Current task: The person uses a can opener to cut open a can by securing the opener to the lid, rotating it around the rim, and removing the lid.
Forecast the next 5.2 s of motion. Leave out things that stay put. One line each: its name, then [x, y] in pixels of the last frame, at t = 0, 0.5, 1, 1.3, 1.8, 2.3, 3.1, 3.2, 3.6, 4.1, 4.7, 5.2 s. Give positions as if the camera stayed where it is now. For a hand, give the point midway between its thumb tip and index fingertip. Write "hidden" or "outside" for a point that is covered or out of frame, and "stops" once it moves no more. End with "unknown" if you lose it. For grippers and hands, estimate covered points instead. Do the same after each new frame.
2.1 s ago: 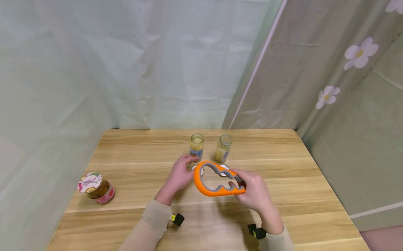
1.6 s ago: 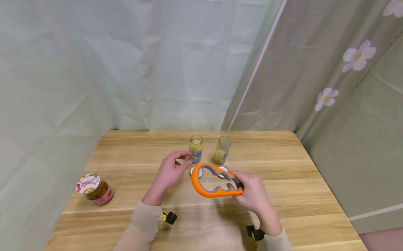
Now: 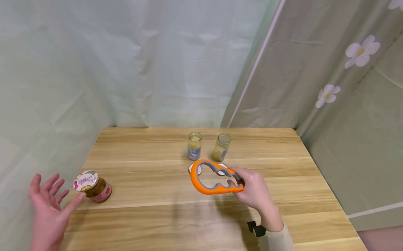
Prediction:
orange and grey jar opener: [216, 178] [217, 179] [216, 180] [215, 181] [215, 181] [216, 182] [216, 178] [216, 177] [212, 173] [206, 165] [199, 169] [199, 170]
brown jar with pink label: [96, 188] [95, 189] [94, 189] [94, 188] [94, 188] [94, 188] [136, 179] [148, 179] [181, 179] [196, 177] [199, 180] [200, 182]
white jar lid with colourful print: [85, 181] [85, 181] [85, 182] [85, 182] [85, 183] [86, 183] [132, 171] [145, 171] [179, 170] [196, 167] [200, 170] [202, 171]
left hand: [54, 185] [79, 183] [94, 183] [97, 184] [97, 184] [97, 184] [141, 176] [151, 177] [183, 177] [197, 175] [201, 178] [202, 179]
right hand: [221, 178] [222, 180] [222, 181] [221, 181] [220, 181] [222, 182] [222, 179] [222, 178] [220, 173] [216, 167] [211, 168] [211, 170]

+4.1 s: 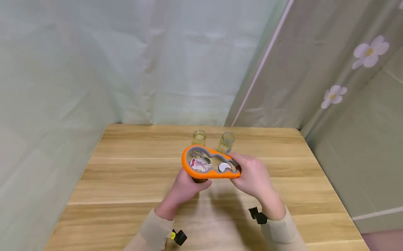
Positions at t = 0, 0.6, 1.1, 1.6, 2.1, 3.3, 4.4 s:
orange and grey jar opener: [210, 164] [204, 167] [203, 169] [201, 169] [201, 171] [197, 172] [199, 181]
brown jar with pink label: [200, 175] [203, 178] [204, 180] [203, 181] [203, 182] [201, 183] [205, 191]
white jar lid with colourful print: [200, 165] [205, 168] [206, 169] [206, 170] [207, 172] [203, 173] [207, 181]
left hand: [201, 173] [205, 177] [206, 178] [206, 178] [205, 180] [207, 187] [208, 189]
right hand: [220, 165] [215, 167] [215, 168] [218, 165] [218, 169] [208, 169] [215, 175]

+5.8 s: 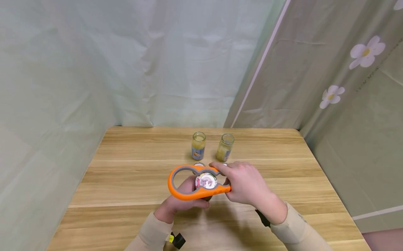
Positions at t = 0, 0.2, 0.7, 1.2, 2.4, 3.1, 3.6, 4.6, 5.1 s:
orange and grey jar opener: [199, 183] [199, 183] [200, 182] [203, 174] [205, 172] [211, 170] stops
brown jar with pink label: [204, 192] [204, 192] [205, 192] [205, 191] [202, 187] [194, 177] [181, 163] [176, 146] [174, 146]
white jar lid with colourful print: [206, 181] [206, 181] [207, 180] [210, 175] [212, 173] [218, 171] stops
left hand: [207, 190] [208, 191] [209, 190] [209, 196] [208, 189] [197, 180] [183, 164] [176, 144] [174, 144]
right hand: [214, 175] [214, 176] [214, 176] [216, 172] [217, 171] [223, 169] stops

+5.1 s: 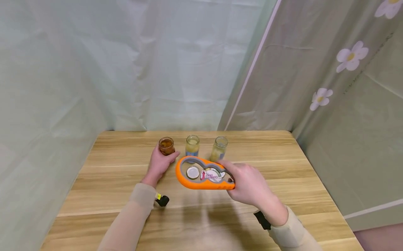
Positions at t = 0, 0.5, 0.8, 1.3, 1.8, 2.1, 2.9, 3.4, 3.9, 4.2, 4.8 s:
orange and grey jar opener: [205, 174] [204, 176] [204, 177] [206, 176] [206, 173] [205, 173] [201, 179] [200, 182] [200, 181] [202, 178] [206, 176]
white jar lid with colourful print: [211, 176] [210, 178] [211, 179] [212, 178] [213, 175] [212, 174] [207, 179] [206, 182] [205, 183] [201, 181] [199, 178]
left hand: [168, 148] [167, 147] [166, 147] [161, 147] [155, 147] [170, 156] [196, 174] [196, 177] [196, 176] [194, 173] [190, 173]

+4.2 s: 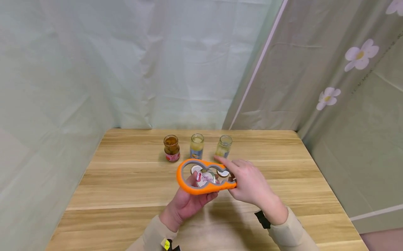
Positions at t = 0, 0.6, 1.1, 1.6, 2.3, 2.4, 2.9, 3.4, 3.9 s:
orange and grey jar opener: [206, 176] [210, 174] [211, 172] [212, 173] [212, 174] [212, 175] [212, 175] [227, 174] [276, 166]
white jar lid with colourful print: [205, 179] [203, 176] [187, 171] [171, 164] [173, 169] stops
left hand: [198, 171] [194, 171] [176, 166] [165, 162] [169, 168] [169, 169] [169, 170] [169, 170] [166, 164]
right hand: [216, 170] [219, 169] [221, 168] [223, 169] [222, 171] [222, 171] [223, 171] [236, 174] [275, 179]

